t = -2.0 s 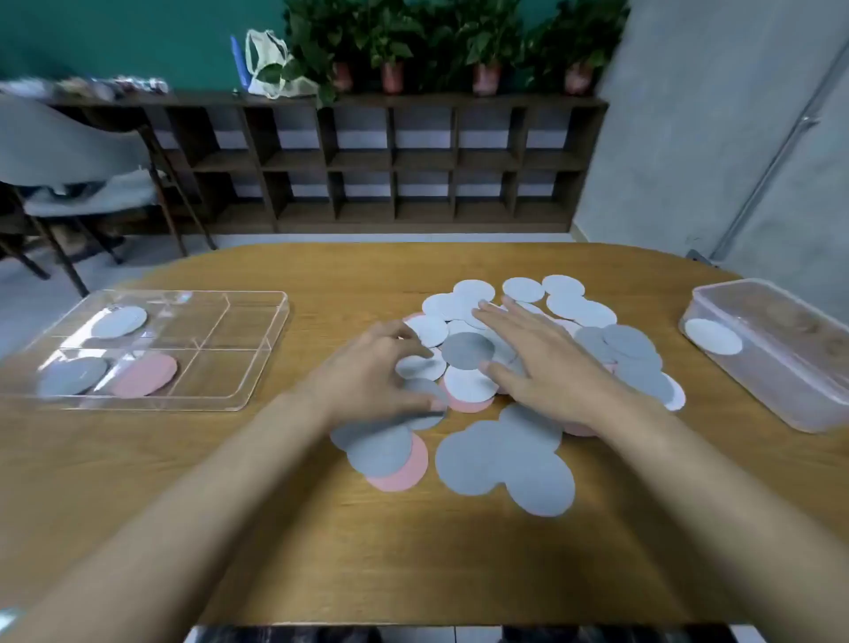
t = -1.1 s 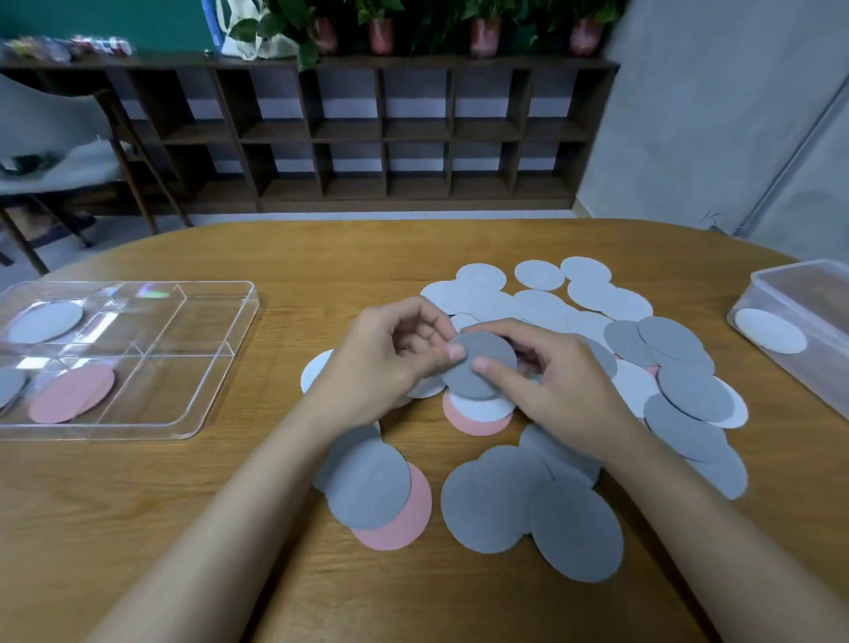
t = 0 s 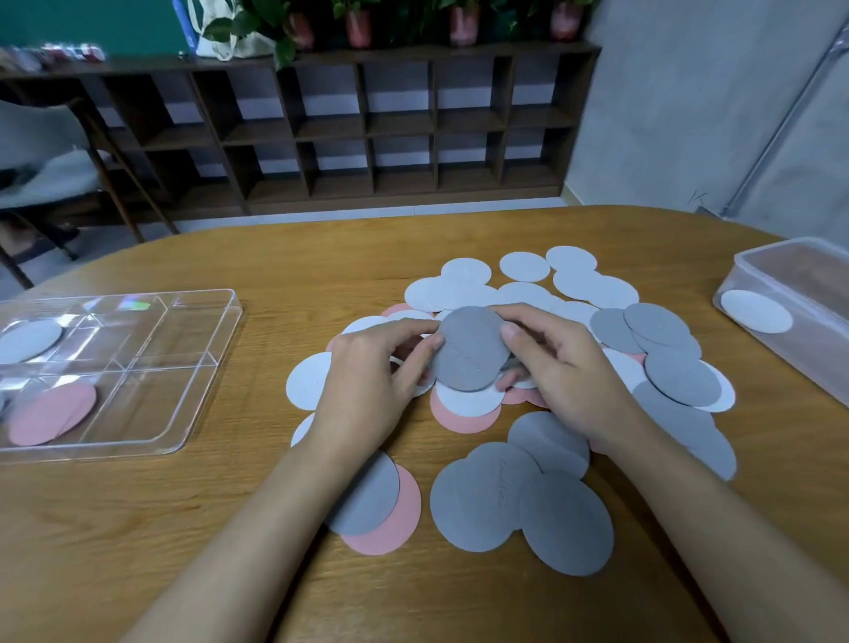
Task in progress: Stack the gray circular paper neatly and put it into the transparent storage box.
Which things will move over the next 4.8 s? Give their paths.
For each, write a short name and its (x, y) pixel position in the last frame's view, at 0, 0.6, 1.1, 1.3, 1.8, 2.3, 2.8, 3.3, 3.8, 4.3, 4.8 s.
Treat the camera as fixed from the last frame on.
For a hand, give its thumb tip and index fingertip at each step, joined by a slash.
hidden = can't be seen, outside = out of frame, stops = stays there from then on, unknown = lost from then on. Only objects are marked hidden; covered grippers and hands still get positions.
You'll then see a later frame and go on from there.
stack of gray paper circles: (472, 349) (495, 348) (489, 346) (485, 347) (468, 356) (496, 336) (490, 343) (483, 349) (468, 360) (499, 333) (493, 339)
gray paper circle: (503, 480) (503, 480) (490, 463) (479, 413) (465, 353) hidden hidden hidden hidden hidden hidden
gray paper circle: (471, 506) (471, 506) (471, 506) (471, 506) (471, 506) (471, 506) (463, 493) (472, 422) (468, 358) hidden hidden
gray paper circle: (566, 524) (566, 524) (566, 524) (566, 524) (566, 524) (566, 524) (566, 524) (566, 524) (566, 524) (566, 524) (554, 511)
left hand: (431, 337)/(442, 331) (508, 446)/(480, 419) (498, 457)/(486, 428) (474, 394)/(458, 385) (448, 351)/(440, 346) (500, 470)/(482, 436) (485, 502)/(491, 459) (470, 402)/(466, 388) (452, 351)/(442, 339) (525, 449)/(496, 431) (539, 523)/(558, 456)
right hand: (508, 326)/(482, 314) (514, 332)/(498, 322) (513, 334)/(493, 321) (514, 334)/(487, 319) (494, 345)/(470, 319) (523, 334)/(505, 313) (514, 337)/(497, 318) (515, 337)/(489, 305) (512, 337)/(475, 314) (526, 328)/(503, 297) (520, 333)/(497, 303)

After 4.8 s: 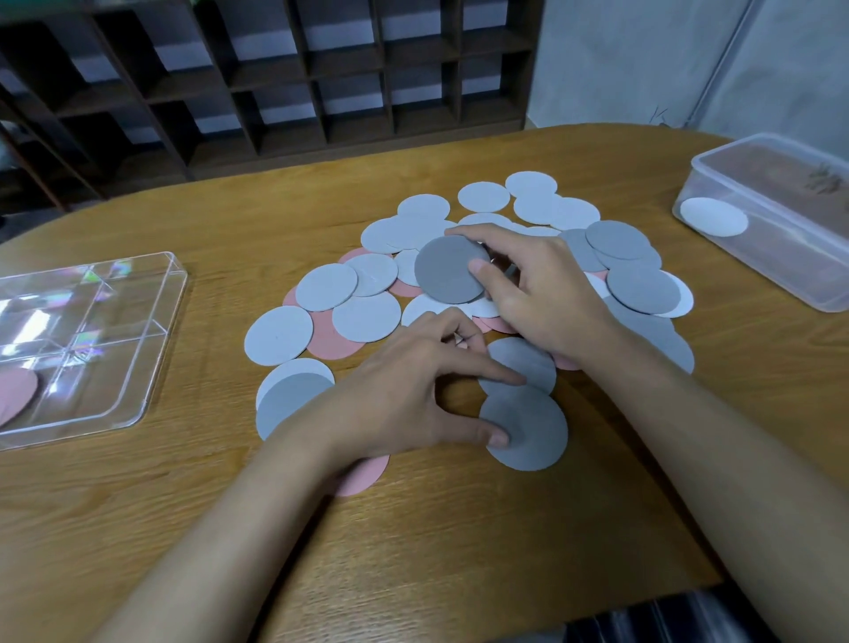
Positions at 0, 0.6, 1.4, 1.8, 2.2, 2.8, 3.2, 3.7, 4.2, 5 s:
stack of gray paper circles: (452, 269) (449, 271) (437, 277) (465, 258) (470, 255) (464, 256) (451, 272) (423, 277) (425, 288) (420, 304)
gray paper circle: (524, 427) (490, 357) (430, 270) hidden hidden hidden hidden hidden hidden hidden
gray paper circle: (520, 365) (520, 365) (520, 365) (520, 365) (509, 378) (486, 341) (422, 281) hidden hidden hidden
left hand: (509, 439)/(525, 375) (454, 348)/(448, 332) (404, 283)/(386, 278) (472, 331)/(450, 303) (513, 409)/(510, 356) (465, 313)/(464, 325) (403, 282)/(405, 272) (392, 275)/(393, 265) (388, 301)/(390, 271) (308, 407)/(315, 368)
right hand: (479, 260)/(454, 231) (480, 259)/(451, 234) (476, 250)/(440, 233) (491, 244)/(465, 226) (496, 240)/(472, 219) (497, 240)/(464, 222) (486, 250)/(449, 234) (458, 260)/(428, 245) (448, 282)/(428, 233) (444, 299)/(413, 267)

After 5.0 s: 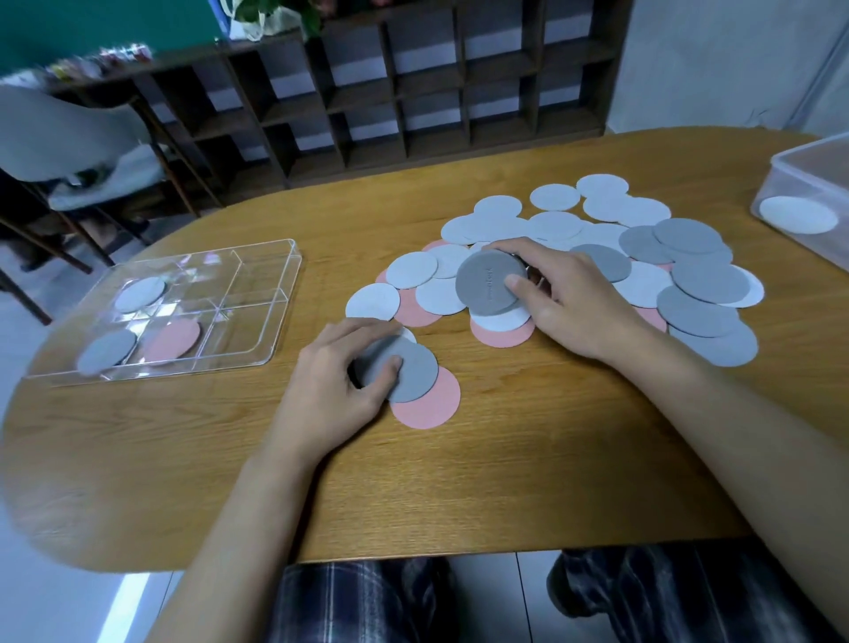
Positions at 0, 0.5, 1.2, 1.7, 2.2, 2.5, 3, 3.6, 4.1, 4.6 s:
stack of gray paper circles: (491, 282) (477, 296) (432, 316) (469, 288) (473, 289) (473, 292) (462, 297) (439, 313) (440, 320) (496, 303)
gray paper circle: (406, 371) (398, 357) (430, 311) hidden hidden hidden hidden hidden hidden hidden
gray paper circle: (373, 358) (373, 358) (373, 358) (391, 352) (385, 348) (390, 378) (430, 336) (436, 317) hidden hidden
left hand: (395, 361)/(401, 331) (412, 351)/(408, 315) (412, 323)/(397, 290) (442, 361)/(413, 326) (408, 341)/(399, 338) (406, 336)/(381, 343) (402, 328)/(403, 316) (423, 333)/(397, 329) (421, 332)/(412, 300) (458, 326)/(449, 292)
right hand: (513, 279)/(487, 251) (497, 293)/(474, 266) (468, 296)/(432, 274) (493, 282)/(467, 253) (498, 282)/(471, 254) (496, 284)/(469, 257) (486, 289)/(459, 261) (462, 305)/(435, 280) (457, 316)/(434, 279) (517, 298)/(496, 272)

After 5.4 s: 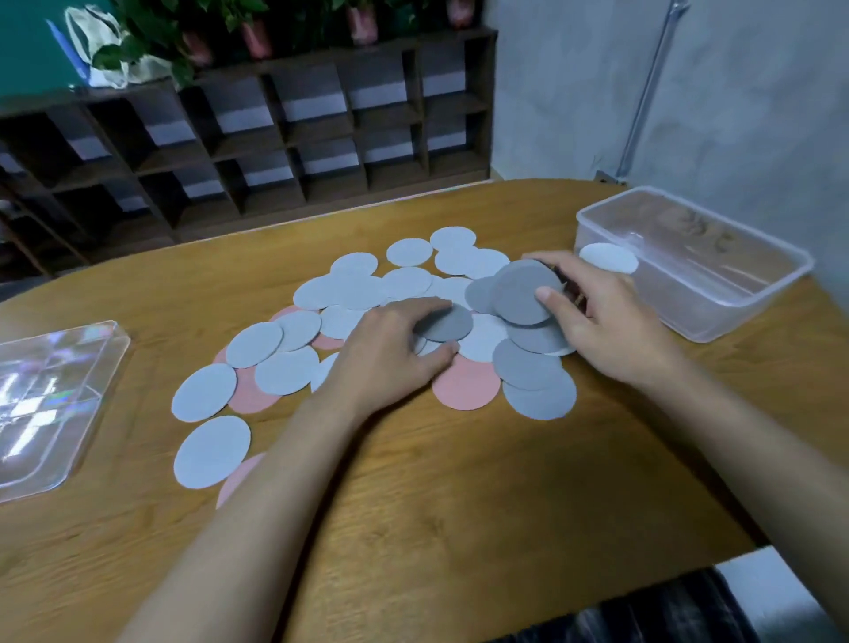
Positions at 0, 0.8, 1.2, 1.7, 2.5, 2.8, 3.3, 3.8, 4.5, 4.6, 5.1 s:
stack of gray paper circles: (525, 292) (459, 301) (448, 311) (479, 297) (505, 286) (499, 288) (471, 310) (491, 288) (505, 282) (505, 283) (486, 299)
gray paper circle: (444, 322) (437, 304) hidden hidden hidden hidden hidden hidden hidden hidden hidden
gray paper circle: (528, 363) (528, 363) (528, 363) (528, 363) (524, 356) (476, 335) (470, 313) hidden hidden hidden hidden
gray paper circle: (541, 395) (541, 395) (541, 395) (541, 395) (541, 395) (541, 395) (541, 395) (541, 395) (537, 356) (524, 351) (472, 305)
left hand: (452, 344)/(450, 302) (415, 299)/(418, 285) (428, 306)/(418, 286) (447, 318)/(435, 293) (500, 361)/(506, 357) (451, 323)/(460, 314) (436, 306)/(430, 288) (494, 349)/(480, 332) (511, 355)/(508, 358) (497, 343)/(494, 347) (449, 315)/(435, 307)
right hand: (543, 290)/(526, 262) (489, 292)/(459, 265) (464, 308)/(454, 261) (495, 296)/(479, 273) (526, 284)/(502, 253) (526, 281)/(500, 252) (505, 292)/(473, 255) (508, 289)/(488, 252) (525, 282)/(502, 244) (525, 281)/(501, 245) (514, 286)/(480, 259)

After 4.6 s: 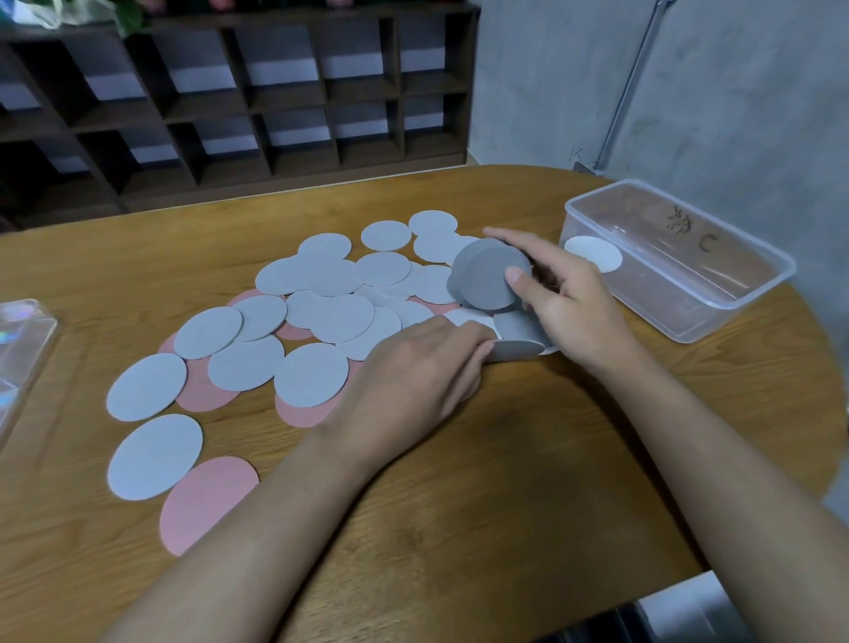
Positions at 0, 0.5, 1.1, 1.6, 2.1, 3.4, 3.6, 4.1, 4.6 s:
stack of gray paper circles: (491, 274) (470, 291) (455, 301) (524, 258) (533, 251) (469, 285) (456, 291) (463, 287) (534, 247)
gray paper circle: (511, 350) (454, 298) hidden hidden hidden hidden hidden hidden hidden
gray paper circle: (525, 327) (525, 327) (525, 327) (525, 327) (525, 327) (449, 286) hidden hidden hidden
left hand: (483, 341)/(479, 345) (430, 307)/(415, 298) (435, 306)/(422, 267) (504, 382)/(507, 326) (529, 375)/(525, 324) (437, 290)/(423, 297) (435, 294)/(418, 272) (438, 294)/(437, 266) (459, 316)/(465, 293)
right hand: (512, 274)/(489, 233) (500, 279)/(466, 247) (469, 299)/(454, 263) (539, 258)/(528, 231) (551, 249)/(541, 223) (502, 276)/(472, 244) (483, 281)/(463, 242) (481, 287)/(473, 237) (552, 250)/(542, 220)

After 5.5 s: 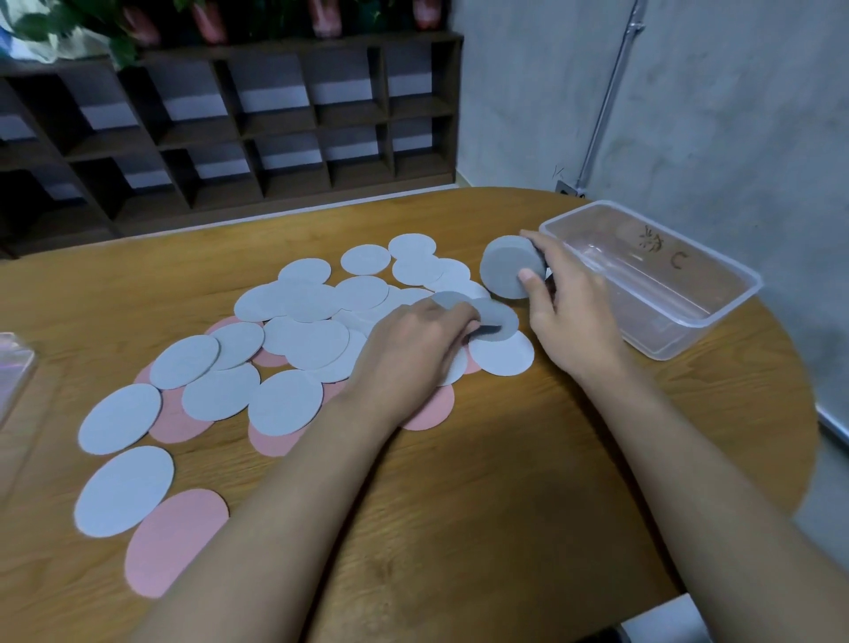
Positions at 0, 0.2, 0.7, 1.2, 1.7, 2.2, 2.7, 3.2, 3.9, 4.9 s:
stack of gray paper circles: (512, 266) (496, 273) (471, 288) (453, 295) (503, 265) (509, 264) (503, 270) (474, 295) (473, 290) (501, 272)
gray paper circle: (480, 321) (474, 305) (454, 297) (452, 298) hidden hidden hidden hidden hidden hidden
gray paper circle: (496, 318) (496, 318) (496, 318) (496, 318) (496, 318) (485, 333) (491, 319) (459, 300) hidden hidden
gray paper circle: (450, 301) (450, 301) (450, 301) (450, 301) (450, 301) (450, 301) (450, 301) (441, 306) (429, 312) (454, 295)
left hand: (466, 325)/(465, 326) (455, 304)/(453, 306) (433, 298)/(430, 289) (429, 295)/(421, 271) (476, 342)/(481, 309) (487, 344)/(487, 308) (472, 318)/(463, 331) (437, 298)/(430, 302) (453, 305)/(431, 286) (424, 286)/(424, 283)
right hand: (530, 269)/(526, 232) (516, 275)/(511, 229) (500, 285)/(480, 242) (469, 300)/(469, 253) (519, 269)/(523, 227) (525, 268)/(528, 226) (521, 271)/(518, 230) (498, 288)/(473, 256) (489, 296)/(482, 250) (514, 278)/(513, 236)

